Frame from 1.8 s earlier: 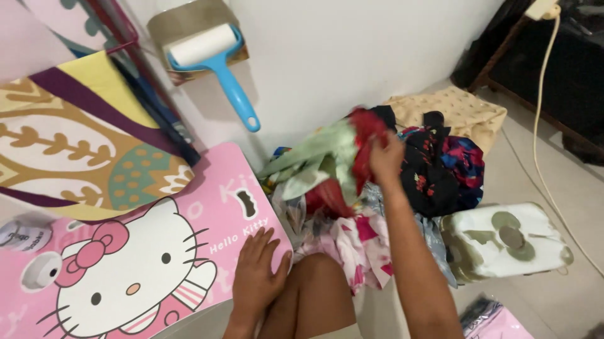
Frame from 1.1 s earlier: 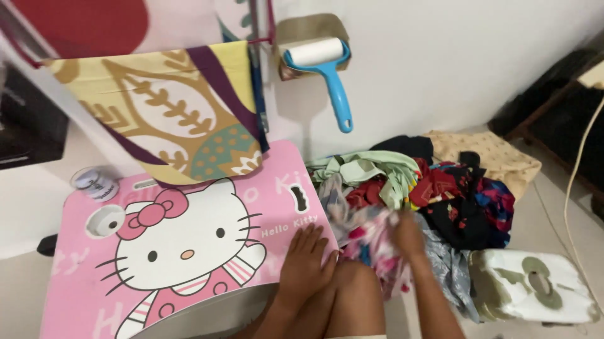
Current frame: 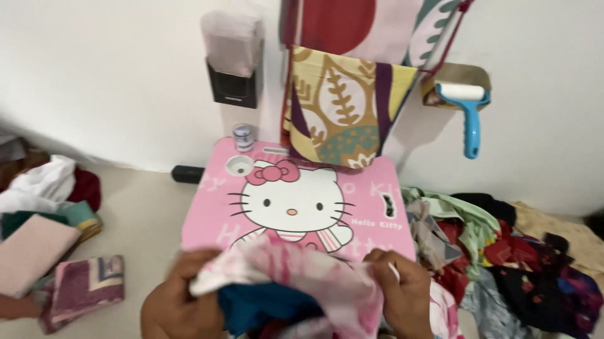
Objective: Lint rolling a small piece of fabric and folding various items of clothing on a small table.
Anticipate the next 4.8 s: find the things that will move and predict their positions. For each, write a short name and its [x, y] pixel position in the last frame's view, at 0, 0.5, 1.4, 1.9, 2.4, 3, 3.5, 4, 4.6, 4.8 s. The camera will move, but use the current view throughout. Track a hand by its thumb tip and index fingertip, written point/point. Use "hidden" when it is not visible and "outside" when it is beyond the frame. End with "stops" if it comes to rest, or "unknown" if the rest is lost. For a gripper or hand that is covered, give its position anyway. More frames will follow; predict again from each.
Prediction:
pink, white and blue patterned scarf: [293, 287] [267, 271] [286, 257] [301, 257] [329, 282] [336, 264] [345, 256] [268, 294] [288, 290] [290, 290]
left hand: [217, 279]/[216, 265] [239, 221]/[217, 224] [156, 195]/[149, 186] [133, 227]/[126, 215] [255, 228]/[240, 234] [270, 259]/[273, 256] [253, 228]/[251, 225] [244, 195]/[241, 190] [274, 251]/[281, 228] [266, 252]/[277, 226]
right hand: [377, 269]/[371, 279] [330, 198]/[344, 172] [450, 210]/[440, 191] [532, 191]/[529, 182] [463, 244]/[460, 228] [416, 204]/[413, 195] [470, 208]/[464, 199] unknown

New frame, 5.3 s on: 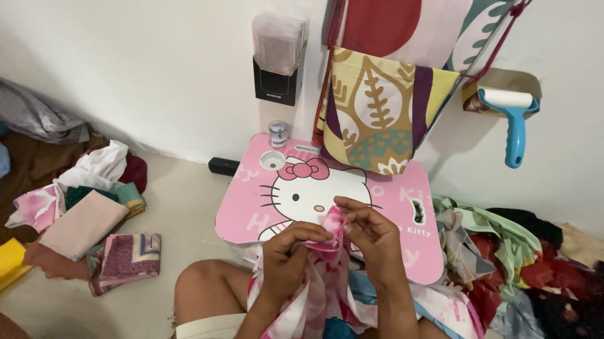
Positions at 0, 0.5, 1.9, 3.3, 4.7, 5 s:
pink, white and blue patterned scarf: [328, 287] [337, 278] [347, 255] [327, 285] [232, 251] [204, 243]
left hand: [310, 249]/[323, 242] [304, 261]/[326, 239] [168, 226]/[160, 225] [324, 240]/[330, 236] [38, 92]/[53, 77] outside/[19, 39]
right hand: [345, 230]/[345, 222] [369, 214]/[373, 203] [521, 216]/[532, 212] [331, 257]/[335, 250] [353, 290]/[357, 285] [320, 313]/[326, 304]

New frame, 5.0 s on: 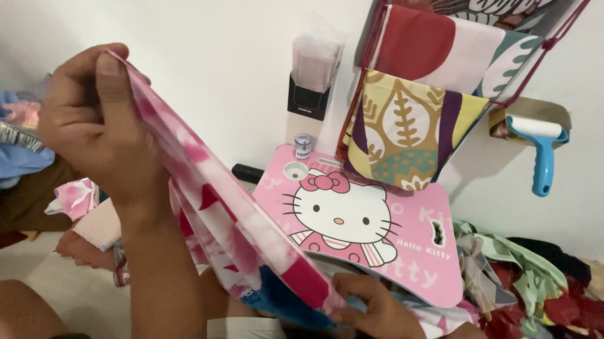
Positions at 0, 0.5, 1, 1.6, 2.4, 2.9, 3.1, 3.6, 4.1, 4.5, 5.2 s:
pink, white and blue patterned scarf: [241, 235] [270, 262] [278, 257] [266, 246] [253, 235] [265, 229] [262, 213] [264, 222] [244, 227] [256, 241] [263, 247]
left hand: [110, 60]/[122, 52] [105, 144]/[113, 140] [104, 141]/[116, 135] [71, 111]/[89, 99] [107, 92]/[119, 84] [146, 60]/[155, 55] [175, 44]/[177, 56] [179, 53]/[179, 67] [119, 65]/[128, 66] [102, 111]/[110, 107] [80, 134]/[93, 127]
right hand: [337, 318]/[342, 310] [424, 297]/[437, 305] [438, 294]/[438, 288] [424, 305]/[427, 302] [390, 294]/[395, 287] [388, 286]/[389, 281] [351, 305]/[353, 301] [311, 301]/[318, 280] [355, 292]/[351, 282] [413, 303]/[417, 298] [409, 287]/[408, 281]

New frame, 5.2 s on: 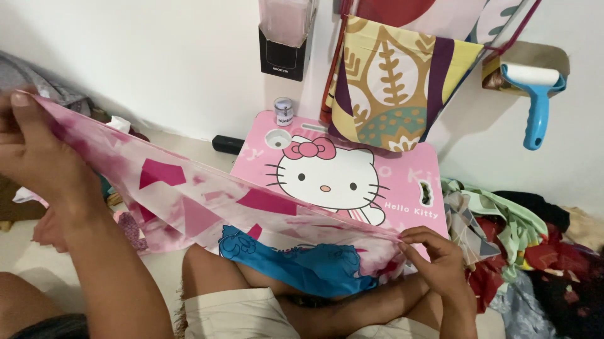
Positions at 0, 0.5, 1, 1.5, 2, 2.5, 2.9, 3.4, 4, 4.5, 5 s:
pink, white and blue patterned scarf: [250, 221] [249, 235] [258, 231] [328, 250] [363, 267] [361, 274] [345, 266] [330, 253] [312, 249] [295, 238] [295, 234]
left hand: [16, 101]/[33, 93] [6, 113]/[38, 103] [26, 112]/[39, 113] [242, 169]/[238, 160] [372, 248]/[379, 226] [365, 225]/[371, 218] [351, 202]/[357, 194] [305, 178]/[307, 170] [259, 169]/[261, 158] [252, 154]/[249, 146] [232, 148]/[229, 141]
right hand: [403, 252]/[401, 246] [397, 259]/[396, 259] [417, 249]/[418, 242] [419, 226]/[426, 220] [395, 237]/[393, 231] [400, 241]/[397, 232] [361, 261]/[371, 260] [373, 254]/[372, 245] [376, 263]/[377, 255] [342, 271]/[339, 263] [360, 265]/[359, 259]

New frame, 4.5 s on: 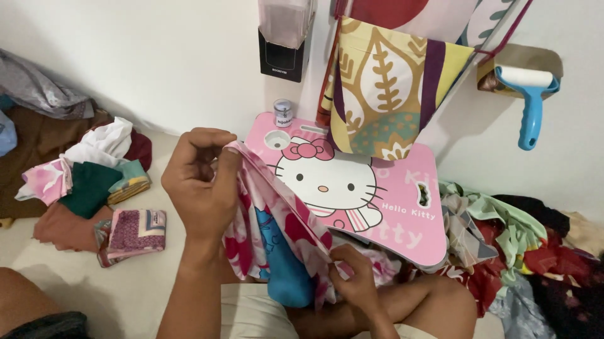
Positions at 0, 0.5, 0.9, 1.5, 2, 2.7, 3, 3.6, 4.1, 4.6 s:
pink, white and blue patterned scarf: [281, 235] [282, 232] [273, 234] [252, 231] [260, 225] [264, 234] [266, 240] [348, 267] [330, 236] [318, 234]
left hand: [233, 150]/[229, 142] [214, 144]/[210, 137] [199, 140]/[196, 132] [143, 138]/[139, 132] [93, 146]/[90, 140] [104, 166]/[103, 162] [113, 176]/[108, 171] [177, 270]/[164, 274] [256, 161]/[252, 154] [230, 178]/[234, 170]
right hand: [332, 269]/[330, 261] [351, 264]/[350, 258] [350, 263]/[348, 255] [353, 261]/[351, 256] [400, 237]/[401, 231] [417, 233]/[424, 217] [430, 236]/[434, 230] unknown

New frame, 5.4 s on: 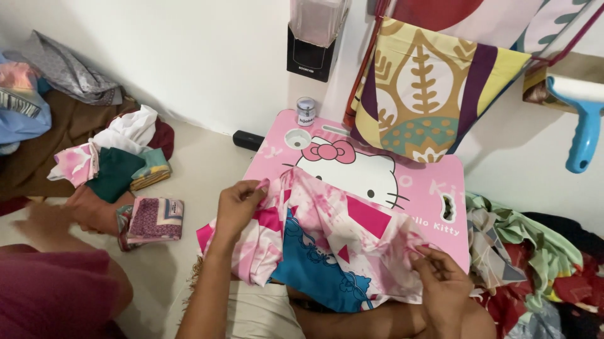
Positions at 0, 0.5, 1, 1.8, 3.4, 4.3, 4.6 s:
pink, white and blue patterned scarf: [321, 245] [309, 245] [311, 242] [308, 241] [366, 267] [381, 244] [380, 245]
left hand: [265, 191]/[265, 187] [357, 249]/[358, 241] [364, 256]/[364, 244] [363, 269]/[372, 251] [254, 172]/[263, 166] [210, 158]/[211, 146] [226, 163]/[237, 158]
right hand: [415, 260]/[420, 250] [368, 251]/[373, 240] [373, 252]/[376, 240] [372, 254]/[377, 241] [571, 329]/[577, 324] outside outside

